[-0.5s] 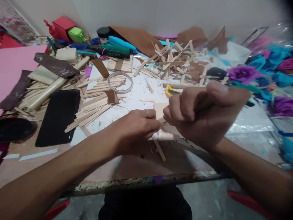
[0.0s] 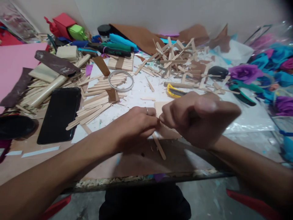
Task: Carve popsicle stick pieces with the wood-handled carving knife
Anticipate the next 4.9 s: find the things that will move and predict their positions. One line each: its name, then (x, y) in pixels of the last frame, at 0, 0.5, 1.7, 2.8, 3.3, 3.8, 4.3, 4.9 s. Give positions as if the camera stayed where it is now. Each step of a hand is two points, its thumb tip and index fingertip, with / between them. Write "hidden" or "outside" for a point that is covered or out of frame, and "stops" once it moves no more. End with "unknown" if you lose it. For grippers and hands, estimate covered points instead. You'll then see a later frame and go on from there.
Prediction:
wood-handled carving knife: (190, 115) (197, 99) (200, 94) hidden (184, 101) (198, 92) (186, 101) (177, 105)
notched popsicle stick: (162, 120) (162, 120) (165, 123) (163, 124) (165, 123) (169, 120) (165, 125) (163, 125)
left hand: (155, 126)/(158, 133) (157, 127)/(154, 134) (152, 128)/(150, 134) (154, 125)/(152, 136) (156, 126)/(151, 135) (155, 120)/(153, 128) (153, 131)/(149, 136) (157, 129)/(150, 137)
right hand: (183, 90)/(198, 130) (208, 56)/(201, 111) (240, 29)/(208, 93) unknown

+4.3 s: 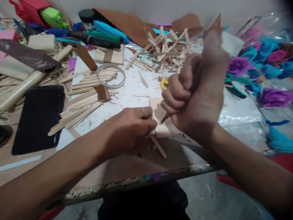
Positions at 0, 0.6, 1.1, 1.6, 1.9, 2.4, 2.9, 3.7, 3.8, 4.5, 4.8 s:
wood-handled carving knife: (183, 97) (175, 102) (163, 114) (199, 93) (173, 90) (152, 89) stops
notched popsicle stick: (161, 123) (159, 123) (161, 124) (163, 124) (163, 111) (154, 97) (153, 99) (149, 101) (149, 101) (156, 92) (156, 93)
left hand: (149, 130)/(145, 136) (153, 128)/(146, 137) (155, 127)/(151, 136) (154, 127)/(153, 133) (154, 114)/(151, 118) (152, 103)/(148, 107) (151, 109)/(148, 117) (148, 111)/(145, 119) (147, 110)/(145, 119) (156, 104)/(151, 113) (156, 108)/(150, 115)

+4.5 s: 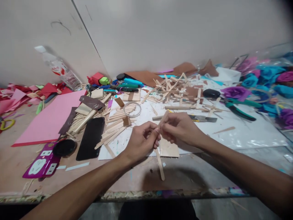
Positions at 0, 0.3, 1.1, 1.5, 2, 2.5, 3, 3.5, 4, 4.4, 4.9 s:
notched popsicle stick: (163, 120) (163, 121) (164, 120) (164, 122) (163, 124) (163, 122) (163, 119) (162, 122) (163, 121) (171, 135) (172, 137)
left hand: (162, 129)/(160, 135) (163, 131)/(160, 136) (163, 129)/(160, 135) (163, 131)/(160, 137) (161, 134)/(158, 139) (161, 133)/(159, 139) (165, 124)/(160, 133) (161, 129)/(160, 137) (161, 128)/(160, 136) (155, 135)/(161, 134) (156, 137)/(161, 134)
right hand: (160, 128)/(162, 132) (160, 129)/(164, 132) (160, 129)/(163, 133) (160, 130)/(165, 134) (162, 129)/(164, 135) (160, 130)/(162, 133) (159, 126)/(160, 129) (159, 129)/(160, 132) (159, 127)/(160, 130) (165, 148)/(163, 133) (170, 161)/(171, 135)

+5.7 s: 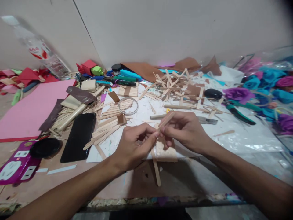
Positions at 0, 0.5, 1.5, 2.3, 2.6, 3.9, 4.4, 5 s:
notched popsicle stick: (166, 122) (167, 123) (165, 123) (168, 121) (166, 121) (169, 136) (170, 126) (168, 124)
left hand: (159, 135)/(158, 139) (163, 137)/(163, 142) (159, 135)/(160, 142) (165, 134)/(157, 139) (164, 134)/(155, 140) (169, 149)/(159, 151) (167, 141)/(158, 144) (160, 135)/(157, 140)
right hand: (158, 132)/(163, 132) (161, 133)/(162, 130) (161, 131)/(162, 135) (162, 136)/(168, 137) (159, 136)/(162, 137) (158, 147)/(174, 155) (161, 137)/(166, 142) (160, 132)/(161, 135)

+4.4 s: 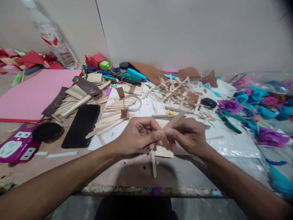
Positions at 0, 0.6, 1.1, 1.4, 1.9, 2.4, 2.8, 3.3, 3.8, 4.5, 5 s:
left hand: (170, 134)/(160, 137) (162, 130)/(158, 134) (163, 134)/(161, 139) (170, 132)/(163, 137) (170, 133)/(159, 134) (169, 136)/(160, 141) (170, 134)/(158, 137) (171, 135)/(160, 139) (171, 137)/(160, 140) (167, 133)/(159, 137) (160, 129)/(159, 129)
right hand: (164, 131)/(167, 136) (163, 127)/(163, 130) (165, 130)/(165, 130) (165, 129)/(167, 128) (163, 131)/(168, 131) (166, 136)/(170, 137) (164, 132)/(170, 133) (164, 135)/(168, 137) (170, 133)/(167, 134) (162, 124)/(164, 131) (161, 122)/(161, 128)

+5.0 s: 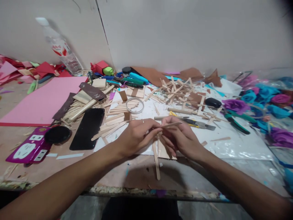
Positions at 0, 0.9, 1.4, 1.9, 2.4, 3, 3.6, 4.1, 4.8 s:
wood-handled carving knife: (169, 118) (169, 118) (169, 118) (169, 118) (169, 118) (169, 118) (169, 118) (169, 118) (184, 106)
notched popsicle stick: (170, 125) (178, 126) (165, 117) (166, 117) (170, 123) (169, 120) (169, 119) (157, 122) (163, 134)
left hand: (162, 130)/(162, 130) (175, 135)/(164, 141) (163, 126)/(162, 130) (164, 128)/(162, 125) (162, 132)/(161, 135) (163, 128)/(164, 124) (163, 127)/(161, 125) (161, 121)/(155, 125) (159, 134)/(158, 134)
right hand: (163, 123)/(163, 130) (170, 130)/(169, 138) (166, 127)/(167, 130) (166, 118)/(169, 113) (166, 128)/(166, 129) (171, 118)/(173, 118) (171, 118)/(175, 118) (169, 121)/(172, 129) (181, 104)/(182, 106)

